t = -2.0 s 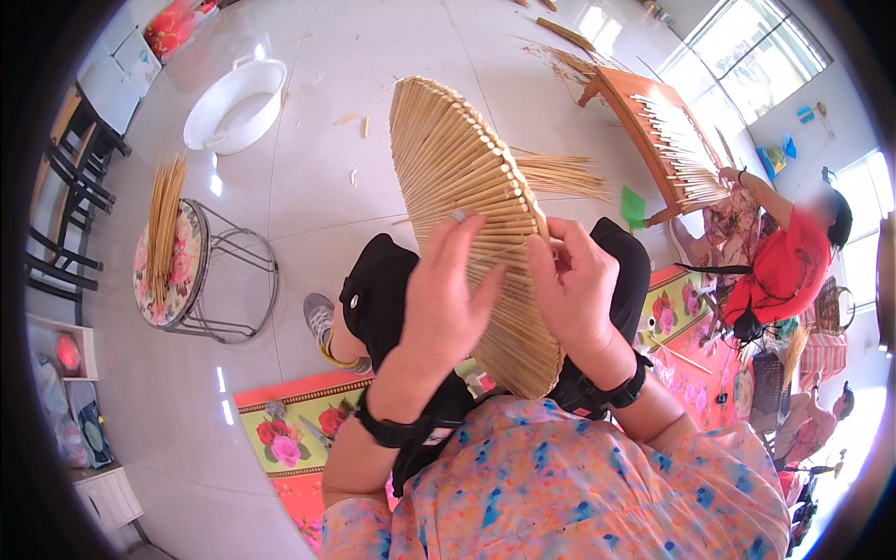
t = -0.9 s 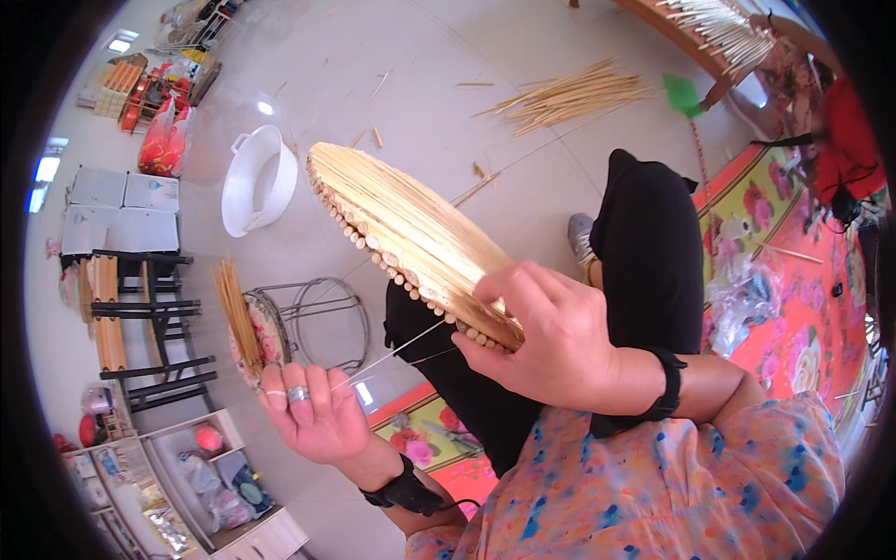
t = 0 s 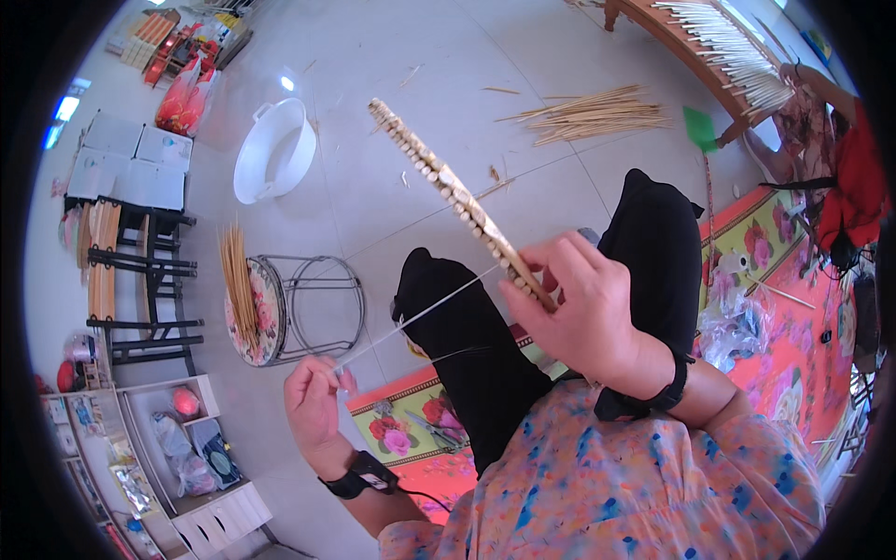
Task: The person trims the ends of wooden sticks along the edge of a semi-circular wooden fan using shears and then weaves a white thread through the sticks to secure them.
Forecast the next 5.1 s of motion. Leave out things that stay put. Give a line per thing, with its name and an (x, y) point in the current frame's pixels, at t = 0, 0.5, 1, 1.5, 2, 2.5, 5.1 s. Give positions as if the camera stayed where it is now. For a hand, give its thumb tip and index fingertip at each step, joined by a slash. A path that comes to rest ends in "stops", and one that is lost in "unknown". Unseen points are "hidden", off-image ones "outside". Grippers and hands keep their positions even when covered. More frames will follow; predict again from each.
round woven stick fan: (462, 207) (488, 237) (492, 242) (484, 246) (458, 223) (460, 233) (470, 238)
white thread: (417, 316) (421, 327) (398, 331) (482, 278) (441, 301) (392, 353) hidden
left hand: (316, 368)/(327, 378) (317, 437)/(320, 438) (240, 447)/(246, 444) (463, 304)/(452, 296) (449, 320)/(452, 317) (399, 348)/(405, 342) unknown
right hand: (508, 288)/(528, 267) (517, 270)/(537, 250) (537, 259)/(551, 220) (521, 284)/(526, 238) (483, 333)/(489, 280) (462, 352)/(479, 318) (524, 299)/(510, 240)

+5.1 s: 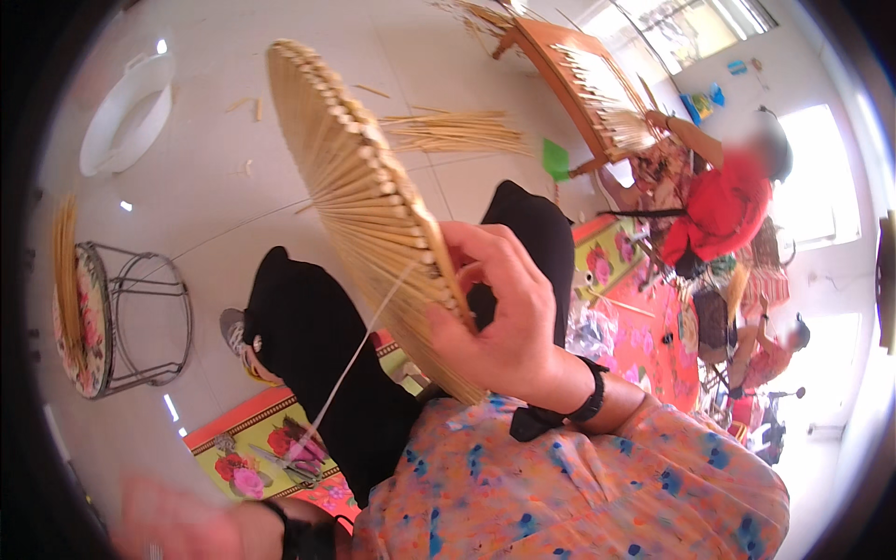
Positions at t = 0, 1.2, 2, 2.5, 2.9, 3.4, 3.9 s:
round woven stick fan: (378, 224) (365, 207) (347, 185) (363, 188) (362, 167) (378, 173) (369, 189)
white thread: hidden (412, 259) (359, 297) (313, 324) (356, 298) (405, 273) (411, 271)
right hand: (434, 302)/(434, 229) (457, 297)/(463, 220) (416, 324)/(420, 247) (404, 350)/(406, 292) (430, 312)/(435, 275) (450, 295)/(463, 242) (454, 295)/(470, 242)

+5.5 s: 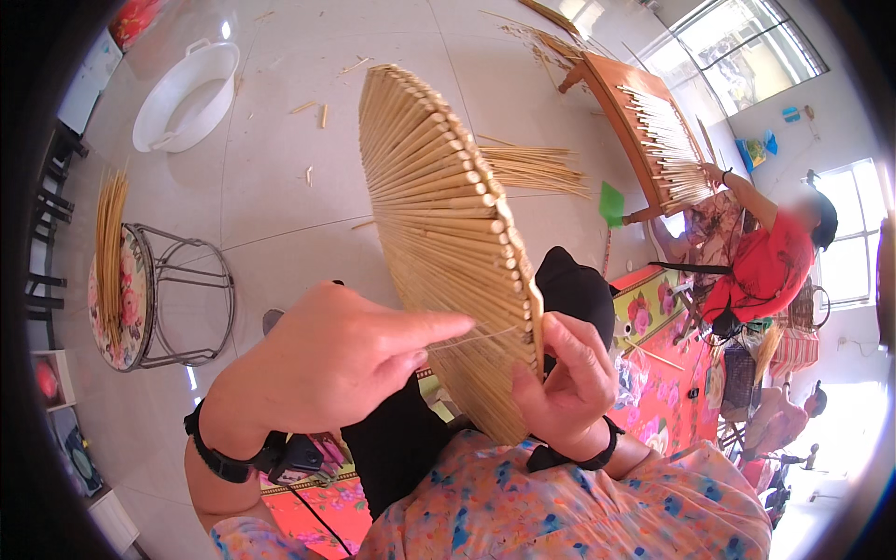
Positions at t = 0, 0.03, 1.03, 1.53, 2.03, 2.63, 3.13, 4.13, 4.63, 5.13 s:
round woven stick fan: (448, 252) (454, 252) (449, 249) (449, 249) (461, 245) (458, 230) (450, 234) (464, 232) (467, 232) (424, 247)
white thread: (476, 337) (479, 334) (503, 329) (500, 328) (485, 329) (453, 323) (429, 331) (437, 322) (426, 335) (451, 341)
left hand: (414, 359)/(467, 327) (414, 359)/(467, 326) (441, 348)/(492, 319) (437, 339)/(483, 317) (437, 335)/(475, 318) (428, 336)/(451, 320) (410, 337)/(421, 331) (423, 328)/(428, 327) (449, 328)/(438, 321) (306, 270)/(334, 167)
right hand: (511, 358)/(543, 318) (516, 356)/(547, 315) (519, 362)/(546, 316) (508, 360)/(539, 320) (503, 363)/(526, 323) (491, 363)/(515, 326) (482, 366)/(500, 335) (486, 366)/(507, 328) (481, 366)/(505, 329) (466, 348)/(465, 306)

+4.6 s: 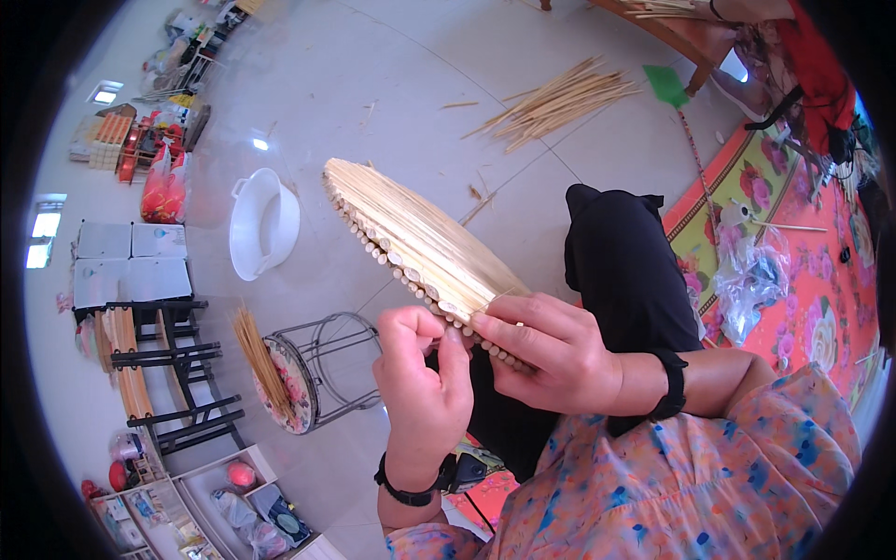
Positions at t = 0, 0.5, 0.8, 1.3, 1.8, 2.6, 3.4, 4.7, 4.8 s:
round woven stick fan: (423, 255) (395, 285) (408, 314) (458, 244) (460, 284) (463, 272) (474, 241) (457, 292) (450, 302)
white thread: (437, 340) (438, 296) (439, 269) stops
dark metal shears: hidden hidden hidden hidden hidden (468, 456) (468, 456) (390, 417) (365, 418)
left hand: (453, 328)/(433, 329) (340, 333)/(303, 285) (360, 330)/(340, 288) (473, 306)/(428, 258) (603, 293)/(507, 256) (568, 297)/(526, 250) (555, 278)/(521, 235) (393, 427)/(398, 421) (366, 432)/(374, 423)
right hand: (501, 346)/(481, 318) (484, 335)/(446, 311) (473, 294)/(427, 284) (455, 213)/(460, 212) (469, 188)/(506, 200) (495, 172)/(528, 179) (558, 116)/(550, 101) (481, 233)/(510, 236) (472, 249)/(499, 248)

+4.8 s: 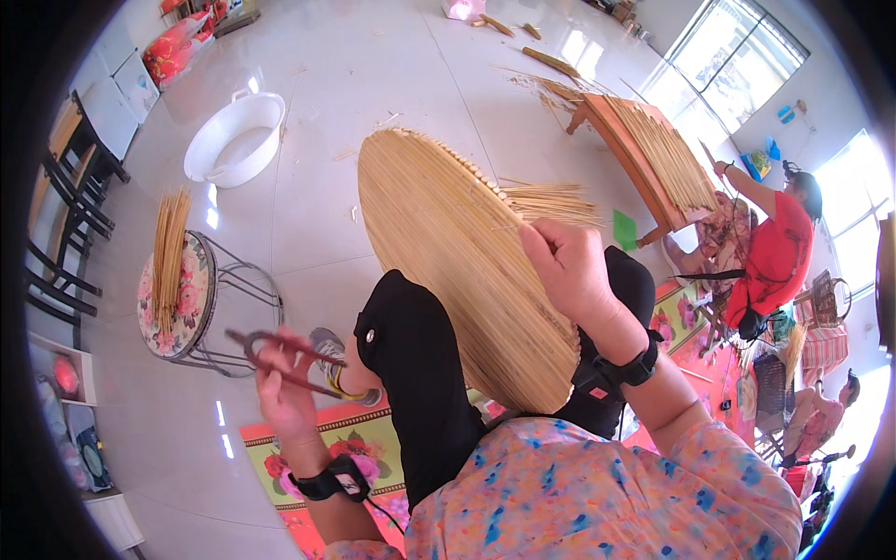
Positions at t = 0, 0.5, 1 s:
dark metal shears: (284, 358) (483, 276) (497, 265)
left hand: (276, 377)/(287, 372) (509, 315)/(505, 305) (525, 301)/(515, 280)

